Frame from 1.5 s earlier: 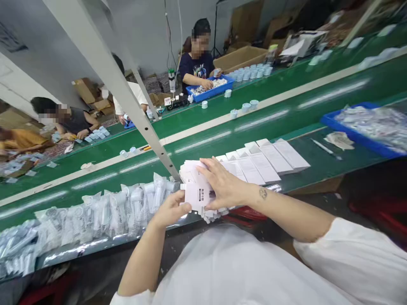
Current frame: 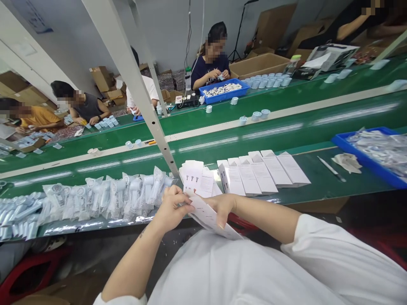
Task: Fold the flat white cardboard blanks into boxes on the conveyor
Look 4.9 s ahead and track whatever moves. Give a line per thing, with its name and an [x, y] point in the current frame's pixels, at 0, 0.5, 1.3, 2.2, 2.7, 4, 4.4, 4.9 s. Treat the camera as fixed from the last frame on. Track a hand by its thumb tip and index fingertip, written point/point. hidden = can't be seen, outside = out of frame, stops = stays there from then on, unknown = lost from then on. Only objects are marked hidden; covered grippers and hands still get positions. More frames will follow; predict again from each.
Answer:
white cardboard box blank: [209, 217] [195, 215] [180, 205] [179, 203] [183, 205] [221, 193] [264, 180] [284, 170]
left hand: [192, 207]/[192, 206] [179, 235]/[177, 203] [158, 205]/[165, 198] [167, 196]/[162, 185] [178, 203]/[172, 194] [226, 206]/[218, 169] [280, 200]/[319, 211] [199, 186]/[194, 185]
right hand: [223, 228]/[177, 198] [205, 230]/[176, 194] [189, 224]/[182, 207] [186, 215]/[163, 195] [190, 223]/[179, 201] [233, 209]/[246, 178] [283, 174]/[273, 167] unknown

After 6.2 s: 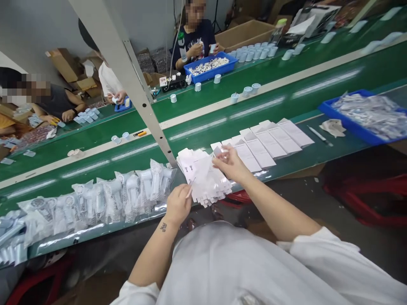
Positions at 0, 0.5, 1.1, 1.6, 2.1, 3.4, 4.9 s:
white cardboard box blank: [202, 175] [185, 194] [195, 187] [215, 215] [188, 227] [167, 225] [214, 193]
left hand: [190, 194]/[193, 187] [173, 197]/[171, 186] [180, 184]/[175, 176] [183, 213]/[190, 214] [172, 235]/[166, 198] [146, 204]/[144, 203] [213, 190]/[200, 175]
right hand: [208, 167]/[215, 150] [189, 211]/[185, 167] [194, 181]/[188, 181] [226, 228]/[170, 187] [196, 215]/[163, 202] [173, 217]/[155, 215] [219, 210]/[201, 173]

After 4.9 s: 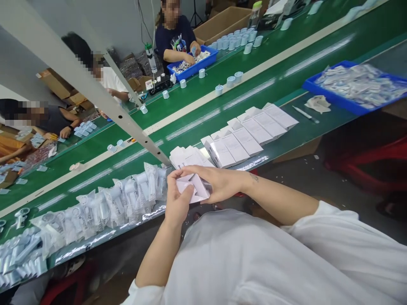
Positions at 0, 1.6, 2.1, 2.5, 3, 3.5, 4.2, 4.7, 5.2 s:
white cardboard box blank: [193, 187] hidden [281, 111] stops
white cardboard box blank: [189, 158] [190, 170] [193, 168] [190, 168] [186, 181] [190, 183] [211, 213] [191, 204] [177, 204]
left hand: [193, 185]/[182, 173] [202, 188]/[188, 178] [195, 181]/[181, 175] [186, 186]/[187, 184] [180, 189]/[175, 181] [176, 184]/[173, 178] [183, 221]/[190, 223] [172, 196]/[168, 179] [157, 201]/[162, 191]

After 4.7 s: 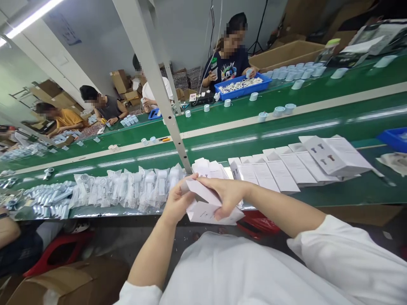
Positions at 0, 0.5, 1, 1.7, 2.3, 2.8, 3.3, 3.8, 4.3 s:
white cardboard box blank: [210, 203] [199, 197] [202, 197] [205, 196] [216, 187] [265, 171] [318, 158] [310, 160] [310, 160]
white cardboard box blank: [209, 169] [209, 169] [209, 169] [209, 169] [209, 169] [209, 169] [214, 178] [213, 174] [204, 169]
left hand: [194, 191]/[193, 177] [182, 189]/[186, 184] [192, 186]/[192, 180] [207, 195]/[197, 185] [187, 175]/[191, 174] [287, 200]/[253, 168] [204, 213]/[206, 195] [204, 212]/[198, 194] [201, 175]/[202, 179]
right hand: [215, 220]/[189, 185] [207, 213]/[200, 196] [202, 213]/[194, 187] [206, 213]/[199, 184] [212, 205]/[212, 175] [270, 176]/[278, 165] [305, 157]/[314, 148] [224, 207]/[219, 202] [210, 177]/[205, 167]

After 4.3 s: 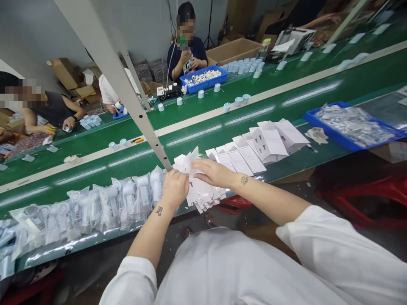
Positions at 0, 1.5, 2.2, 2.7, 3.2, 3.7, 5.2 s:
white cardboard box blank: [195, 176] [211, 205] [204, 199] [201, 199] [187, 194] [189, 193] [194, 204]
left hand: [186, 177]/[187, 180] [186, 206]/[192, 214] [177, 237]/[171, 199] [196, 210]/[166, 174] [185, 199]/[161, 175] [191, 195]/[179, 177] [197, 199]/[181, 185]
right hand: [196, 178]/[188, 167] [244, 234]/[169, 186] [224, 222]/[181, 170] [217, 217]/[191, 168] [201, 203]/[184, 213] [209, 202]/[183, 203] [204, 221]/[186, 189]

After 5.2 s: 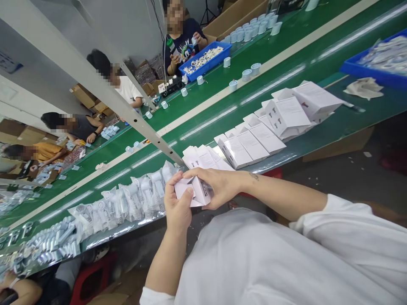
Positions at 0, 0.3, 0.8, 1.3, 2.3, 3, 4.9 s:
white cardboard box blank: [193, 191] [208, 181] [250, 125] [270, 115] [267, 128] [267, 128] hidden
white cardboard box blank: [200, 158] [200, 158] [200, 158] [200, 158] [205, 164] [203, 183] [206, 222]
left hand: [192, 186]/[180, 176] [201, 173]/[195, 161] [245, 140]/[271, 127] [288, 136]/[307, 130] [202, 186]/[205, 177] [184, 187]/[185, 181] [193, 264]/[186, 233]
right hand: [205, 205]/[183, 178] [221, 195]/[201, 166] [281, 141]/[289, 118] [307, 117]/[311, 108] [217, 163]/[216, 160] [203, 206]/[183, 153] unknown

